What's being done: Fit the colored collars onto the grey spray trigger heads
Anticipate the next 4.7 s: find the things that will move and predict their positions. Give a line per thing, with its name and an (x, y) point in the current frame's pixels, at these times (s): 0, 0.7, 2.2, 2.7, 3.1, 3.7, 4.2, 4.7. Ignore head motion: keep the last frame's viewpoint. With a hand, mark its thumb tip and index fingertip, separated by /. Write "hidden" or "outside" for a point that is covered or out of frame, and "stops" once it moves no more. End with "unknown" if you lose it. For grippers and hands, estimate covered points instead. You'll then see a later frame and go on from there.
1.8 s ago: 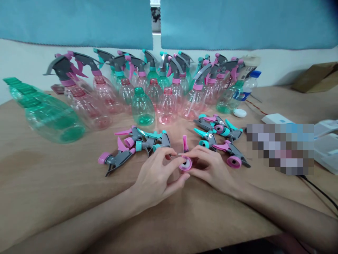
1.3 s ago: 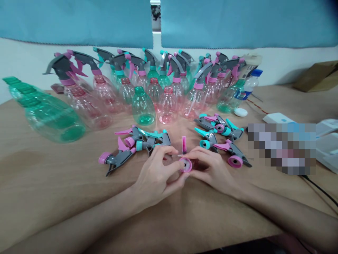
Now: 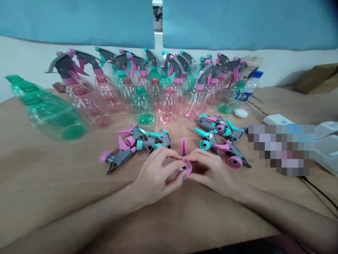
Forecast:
grey trigger head with pink collar: (186, 166) (185, 161) (144, 145) stops
grey trigger head with teal collar: (163, 141) (163, 141) (171, 146) (150, 150) (160, 152) stops
grey trigger head with teal collar: (209, 140) (209, 140) (209, 140) (209, 140) (209, 140) (205, 142) (194, 139) (188, 148)
left hand: (183, 171)/(187, 166) (178, 176)/(181, 168) (148, 182)/(153, 182) (133, 159)/(136, 157) (133, 161)/(137, 160) (180, 170)/(185, 170) (191, 168)/(195, 169) (192, 170)/(195, 172)
right hand: (183, 175)/(181, 164) (182, 173)/(178, 161) (161, 159)/(168, 131) (137, 160)/(147, 134) (162, 167)/(158, 140) (204, 154)/(199, 141) (193, 145)/(193, 137) (189, 154)/(185, 145)

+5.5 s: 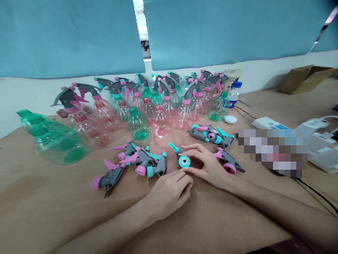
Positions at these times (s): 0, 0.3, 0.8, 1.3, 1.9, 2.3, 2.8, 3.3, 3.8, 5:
left hand: (189, 184)/(190, 188) (189, 184)/(190, 189) (189, 185)/(193, 187) (182, 174)/(184, 167) (184, 175)/(186, 163) (184, 173)/(184, 164) (182, 172)/(182, 162) (181, 173)/(183, 161) (182, 174)/(185, 163) (180, 171)/(185, 165)

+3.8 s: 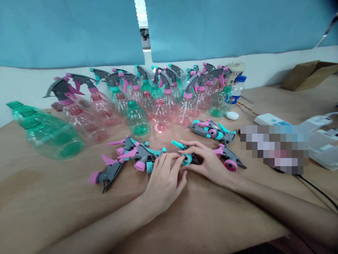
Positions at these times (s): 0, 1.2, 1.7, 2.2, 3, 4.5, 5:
grey trigger head with teal collar: (187, 158) (187, 160) (187, 162) (186, 164) (187, 165) (190, 160) (190, 160)
left hand: (182, 171)/(186, 159) (180, 167)/(185, 162) (182, 168)/(185, 163) (181, 169)/(185, 168) (179, 172)/(183, 172) (181, 167)/(189, 157) (184, 173)/(192, 170)
right hand: (183, 166)/(180, 154) (184, 169)/(180, 158) (184, 170)/(180, 160) (184, 172)/(180, 163) (184, 172)/(178, 162) (186, 172)/(183, 160) (186, 171)/(184, 160)

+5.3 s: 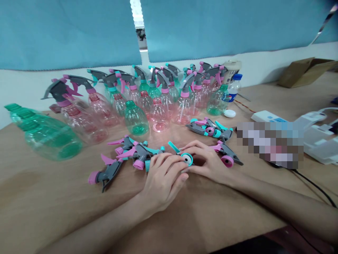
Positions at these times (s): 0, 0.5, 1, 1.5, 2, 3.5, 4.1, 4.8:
grey trigger head with teal collar: (187, 159) (187, 160) (188, 162) (188, 163) (187, 162) (185, 164) (186, 160) (172, 150)
left hand: (184, 173)/(189, 168) (188, 173)/(189, 169) (191, 174)/(189, 169) (195, 180)/(190, 170) (191, 175)/(190, 169) (186, 174)/(187, 170) (186, 174)/(188, 168) (144, 202)/(150, 200)
right hand: (184, 170)/(180, 157) (184, 170)/(178, 158) (184, 170)/(180, 159) (183, 173)/(179, 159) (184, 171)/(179, 159) (184, 173)/(180, 162) (185, 169)/(181, 158) (163, 161)/(169, 153)

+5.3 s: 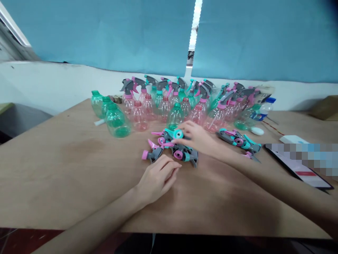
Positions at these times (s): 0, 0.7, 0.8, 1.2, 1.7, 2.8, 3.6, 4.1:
grey trigger head with teal collar: (177, 135) (178, 144) stops
grey trigger head with pink collar: (252, 156) (252, 156) (252, 156) (252, 156) (252, 156) (234, 163) (232, 163) (226, 154)
grey trigger head with teal collar: (250, 145) (250, 145) (250, 145) (250, 145) (247, 141) (255, 149) (245, 146) (252, 147)
left hand: (176, 170)/(181, 170) (176, 169)/(181, 169) (178, 170)/(183, 171) (204, 173)/(207, 174) (228, 171)/(231, 172) (228, 169)/(232, 162) (229, 170)/(233, 161) (221, 158)/(222, 152)
right hand: (174, 142)/(176, 132) (196, 151)/(193, 133) (209, 149)/(206, 133) (248, 144)/(241, 139) (242, 146)/(240, 136) (249, 151)/(245, 145) (239, 150)/(239, 141) (224, 164)/(218, 154)

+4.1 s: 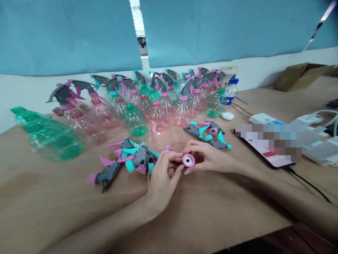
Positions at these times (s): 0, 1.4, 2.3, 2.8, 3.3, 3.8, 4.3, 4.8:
left hand: (183, 166)/(183, 159) (178, 162)/(183, 167) (182, 166)/(188, 158) (185, 165)/(187, 161) (185, 165)/(186, 159) (186, 166)/(185, 162) (185, 166)/(184, 162) (183, 167)/(183, 165)
right hand: (186, 173)/(181, 161) (182, 177)/(177, 161) (186, 163)/(184, 157) (186, 163)/(181, 158) (185, 162)/(182, 158) (185, 163)/(181, 159) stops

